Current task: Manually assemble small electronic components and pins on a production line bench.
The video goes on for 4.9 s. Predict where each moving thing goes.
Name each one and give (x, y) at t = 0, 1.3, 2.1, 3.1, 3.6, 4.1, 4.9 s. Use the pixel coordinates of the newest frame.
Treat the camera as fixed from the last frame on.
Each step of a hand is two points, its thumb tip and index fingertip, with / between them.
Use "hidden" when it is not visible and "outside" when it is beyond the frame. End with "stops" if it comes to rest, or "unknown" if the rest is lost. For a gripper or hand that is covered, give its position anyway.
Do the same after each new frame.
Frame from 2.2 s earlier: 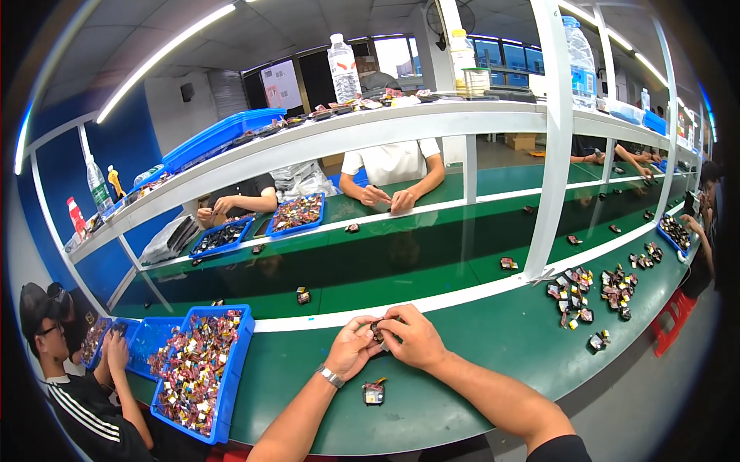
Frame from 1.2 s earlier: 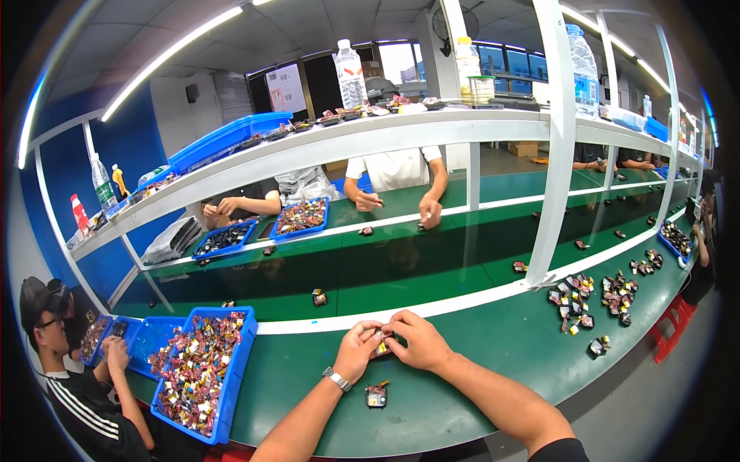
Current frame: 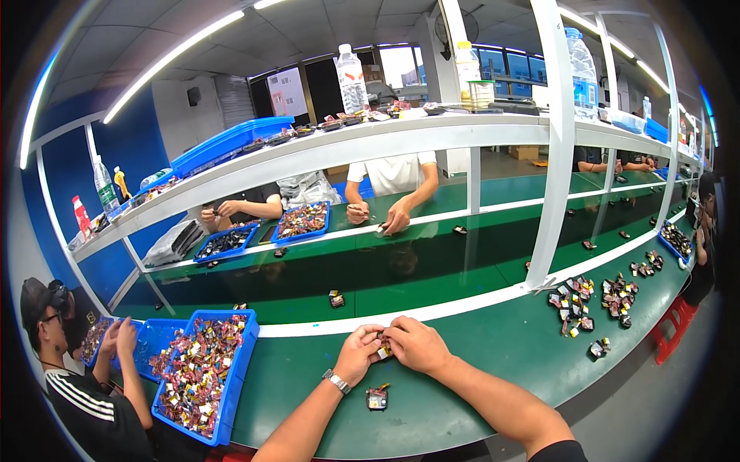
small black electronic module with wires and battery: (384, 346) (375, 347) (376, 341) (474, 282) stops
small black electronic module with wires and battery: (336, 298) (336, 298) (336, 298) (371, 293) (376, 356) (367, 357) (373, 350)
left hand: (380, 340)/(382, 329) (378, 336)/(379, 329) (379, 337)/(379, 328) (356, 323)/(358, 325) (370, 326)/(374, 330) (376, 337)/(383, 325) (380, 336)/(385, 328)
right hand: (389, 342)/(389, 335) (386, 341)/(382, 329) (396, 329)/(397, 323) (375, 297)/(389, 283) (390, 349)/(390, 320) (391, 348)/(381, 330) (394, 345)/(388, 334)

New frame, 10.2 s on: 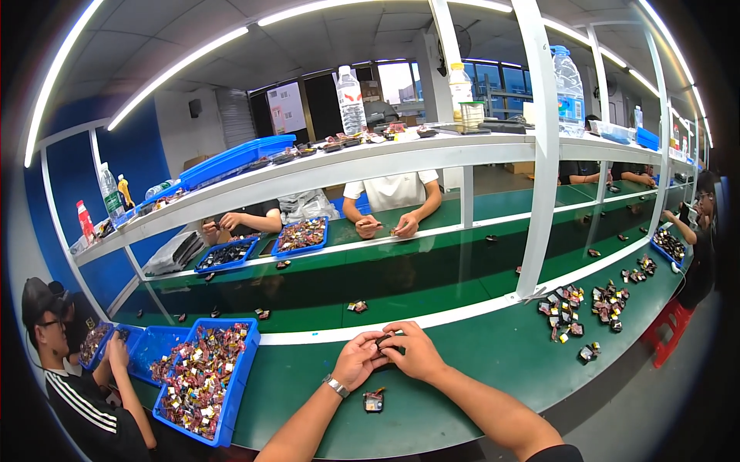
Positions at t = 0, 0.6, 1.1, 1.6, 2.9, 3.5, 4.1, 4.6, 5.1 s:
right hand: (386, 352)/(385, 346) (385, 351)/(383, 344) (387, 349)/(382, 342) (389, 344)/(389, 339) (389, 343)/(391, 337) (390, 342)/(393, 336) (390, 344)/(392, 338) (388, 347)/(389, 340) (406, 329)/(407, 324)

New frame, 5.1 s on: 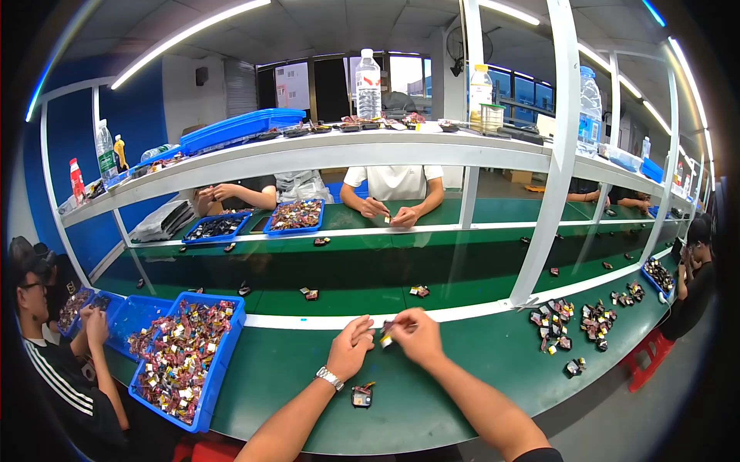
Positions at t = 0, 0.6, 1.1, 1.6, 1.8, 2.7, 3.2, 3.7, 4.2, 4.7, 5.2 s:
small black electronic module with wires and battery: (387, 333) (445, 303) (480, 282) stops
small black electronic module with wires and battery: (419, 291) (419, 291) (371, 346) (398, 338) (416, 337) (412, 343) (425, 338) (429, 342) (391, 330) (403, 329) (426, 332)
right hand: (401, 323)/(402, 318) (436, 285)/(448, 277) (383, 352)/(383, 325) (369, 343)/(373, 335) (377, 341)/(380, 331) (373, 344)/(373, 336) (375, 345)/(380, 344) (376, 351)/(378, 347) (381, 349)/(380, 342) (385, 346)/(386, 338) (373, 345)/(375, 341)

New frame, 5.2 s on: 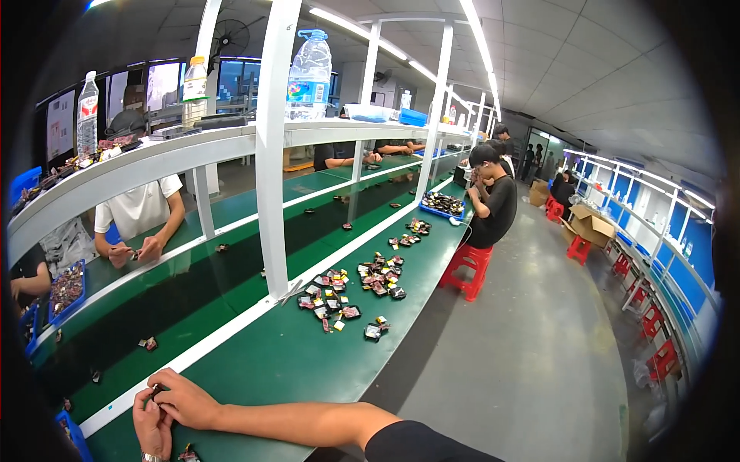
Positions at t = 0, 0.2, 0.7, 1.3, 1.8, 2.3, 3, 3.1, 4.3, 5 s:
small black electronic module with wires and battery: (157, 393) (155, 393) (156, 390) (157, 401) (159, 400) (166, 401) hidden hidden (176, 403) hidden
left hand: (152, 400)/(149, 389) (151, 402)/(148, 391) (151, 399)/(146, 387) (155, 407)/(152, 394) (157, 404)/(155, 393) (162, 400)/(160, 388) (151, 401)/(152, 395) (151, 401)/(152, 395) (167, 402)/(164, 392) (157, 408)/(157, 404)
right hand: (165, 408)/(163, 404) (163, 408)/(162, 406) (163, 406)/(162, 404) (168, 409)/(159, 400) (166, 408)/(158, 401) (171, 400)/(166, 395) (164, 410)/(159, 398) (164, 410)/(159, 399) (173, 396)/(170, 389) (198, 303)/(206, 292)

